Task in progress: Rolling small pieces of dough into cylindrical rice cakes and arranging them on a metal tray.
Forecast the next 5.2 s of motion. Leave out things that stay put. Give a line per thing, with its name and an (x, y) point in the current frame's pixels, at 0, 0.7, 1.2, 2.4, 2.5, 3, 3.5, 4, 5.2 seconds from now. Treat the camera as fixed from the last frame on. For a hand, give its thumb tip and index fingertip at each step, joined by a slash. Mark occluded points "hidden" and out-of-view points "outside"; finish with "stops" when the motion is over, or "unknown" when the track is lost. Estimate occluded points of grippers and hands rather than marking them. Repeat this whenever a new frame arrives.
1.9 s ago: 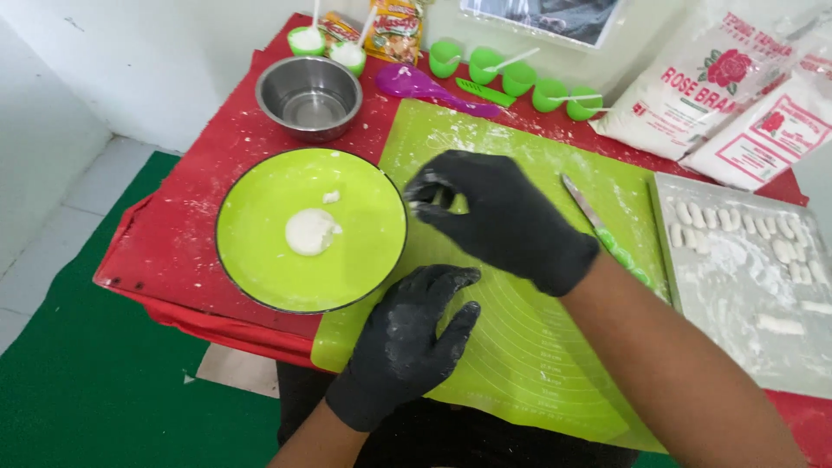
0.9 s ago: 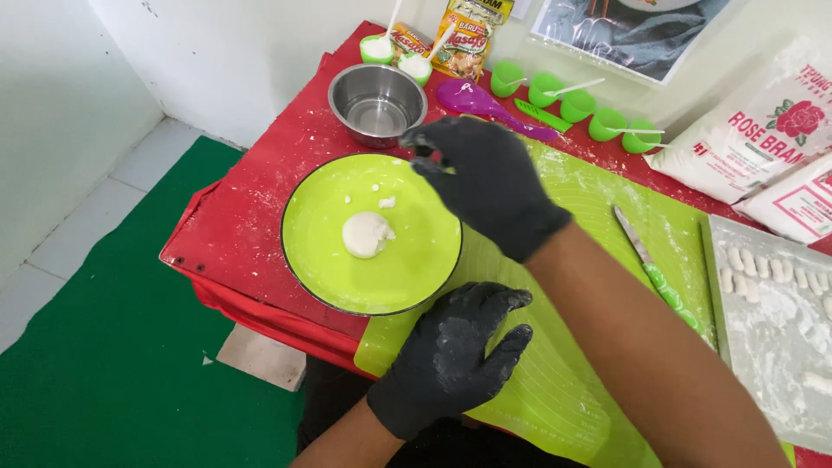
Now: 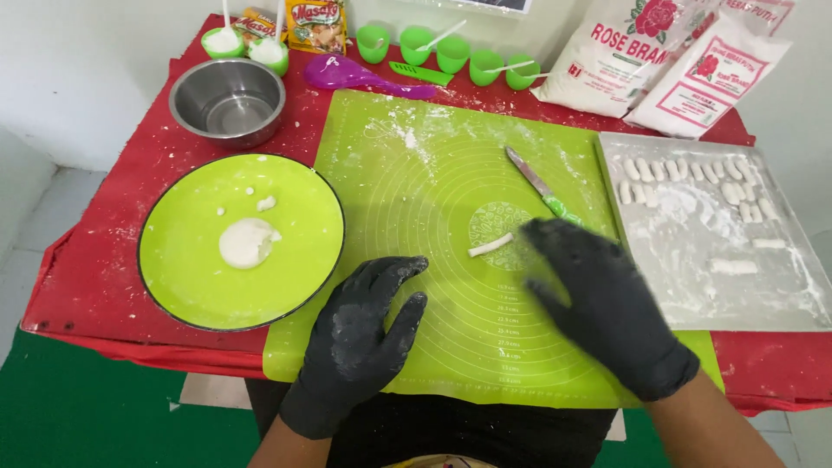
green-handled knife: (546, 195) (564, 200) (541, 269) (525, 299) (525, 299) (524, 300) (527, 309) (532, 289) (544, 187)
right hand: (527, 280)/(523, 227) (569, 233)/(586, 194) (552, 314)/(557, 267) (539, 342)/(533, 300) (538, 342)/(534, 301) (539, 340)/(530, 302) (542, 349)/(533, 308) (549, 339)/(543, 292) (508, 257)/(489, 219)

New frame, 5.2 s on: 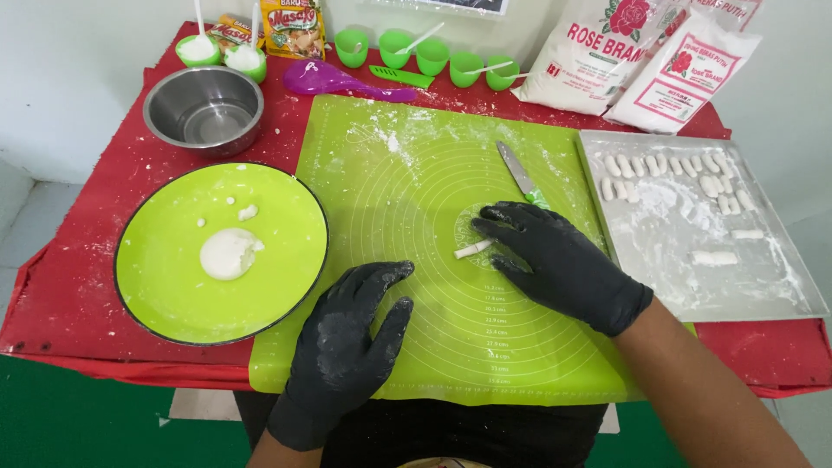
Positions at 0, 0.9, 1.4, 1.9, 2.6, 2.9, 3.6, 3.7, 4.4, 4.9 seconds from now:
right hand: (494, 259)/(474, 222) (459, 262)/(446, 235) (460, 261)/(445, 232) (459, 263)/(443, 231) (459, 255)/(445, 238) (461, 258)/(451, 245) (462, 259)/(448, 243) (461, 257)/(453, 249) (465, 261)/(460, 244) (464, 261)/(457, 242)

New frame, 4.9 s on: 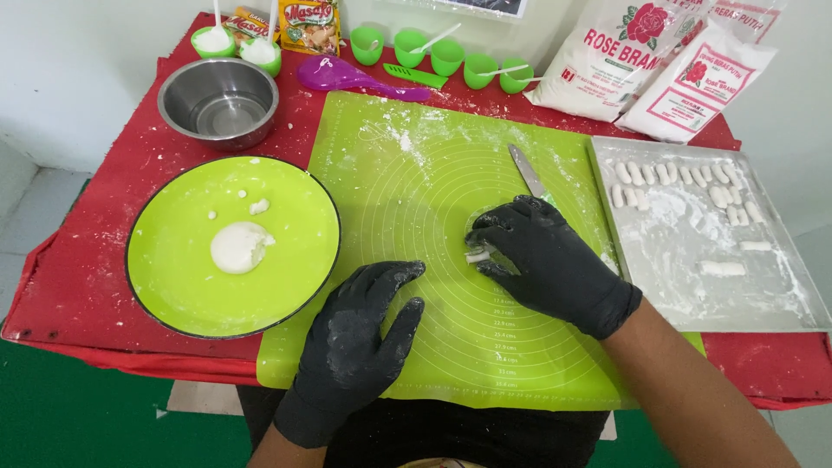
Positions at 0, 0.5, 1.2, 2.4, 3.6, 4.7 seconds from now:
small white dough cylinder: (477, 257) (478, 259) (479, 261) (512, 263) (638, 208) hidden
right hand: (475, 263)/(468, 243) (479, 263)/(473, 248) (478, 268)/(469, 250) (513, 268)/(512, 256) (643, 212)/(652, 207) (496, 252)/(486, 223)

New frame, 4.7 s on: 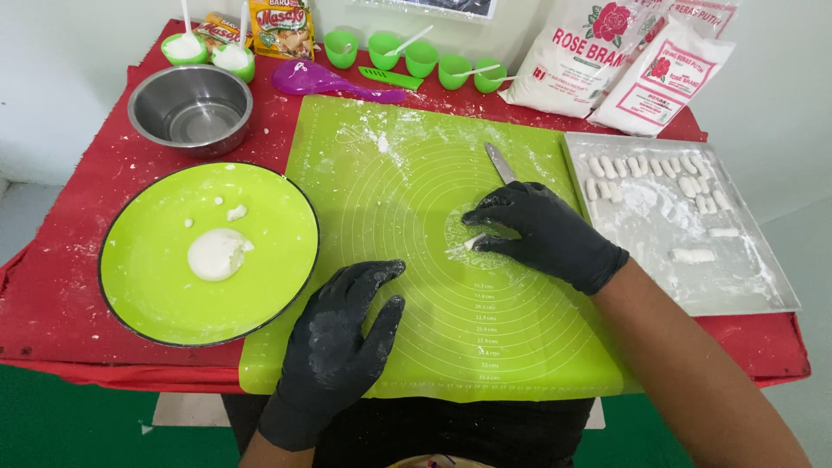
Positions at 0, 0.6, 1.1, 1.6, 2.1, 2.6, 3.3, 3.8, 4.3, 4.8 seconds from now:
green-handled knife: (508, 178) (508, 178) (508, 178) (508, 178) (508, 178) (508, 178) (508, 178) (508, 178) (508, 178) (520, 200)
small white dough cylinder: (474, 242) (473, 241) (470, 236) (471, 238) (472, 243) (593, 193) (611, 206) (607, 210) (602, 217) (602, 217)
right hand: (475, 248)/(464, 220) (476, 249)/(463, 218) (476, 240)/(464, 215) (468, 248)/(461, 234) (475, 248)/(469, 235) (594, 206)/(592, 184) (614, 207)/(622, 204) (553, 233)/(553, 206) (474, 289)/(449, 247) (529, 219)/(530, 199)

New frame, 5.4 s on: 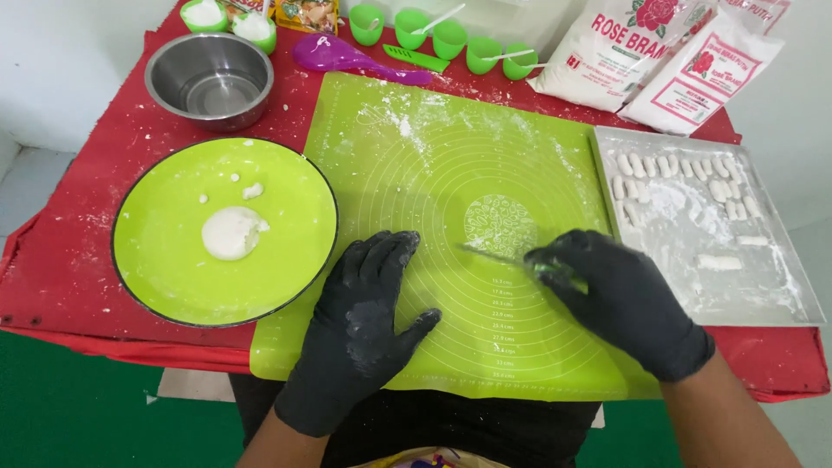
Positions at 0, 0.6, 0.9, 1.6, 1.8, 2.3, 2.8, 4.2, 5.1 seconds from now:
green-handled knife: (533, 264) (533, 255) (539, 248) (508, 143) (504, 146) (497, 159) (486, 159) stops
right hand: (539, 274)/(527, 255) (541, 263)/(528, 249) (551, 252)/(537, 241) (510, 138)/(507, 130) (505, 142)/(502, 137) (501, 164)/(500, 155) (484, 162)/(461, 147) (488, 161)/(464, 141) (470, 129)/(483, 116)

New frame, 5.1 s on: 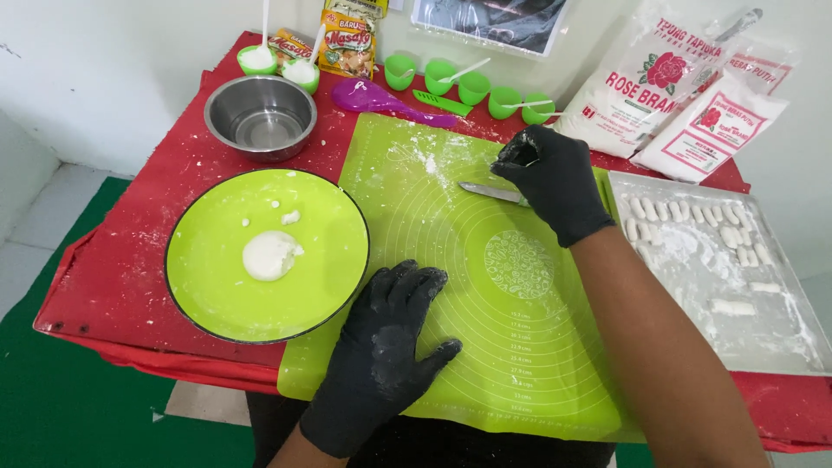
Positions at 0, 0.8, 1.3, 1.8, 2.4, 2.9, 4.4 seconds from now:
left hand: (454, 340)/(442, 276) (459, 342)/(446, 278) (460, 339)/(445, 277) (464, 337)/(445, 278) (427, 370)/(428, 318) (181, 179)/(194, 151) (199, 218)/(215, 184)
right hand: (495, 167)/(508, 157) (489, 160)/(495, 160) (499, 160)/(492, 151) (504, 166)/(500, 150) (468, 199)/(480, 198) (333, 259)/(306, 232) (273, 286)/(231, 264)

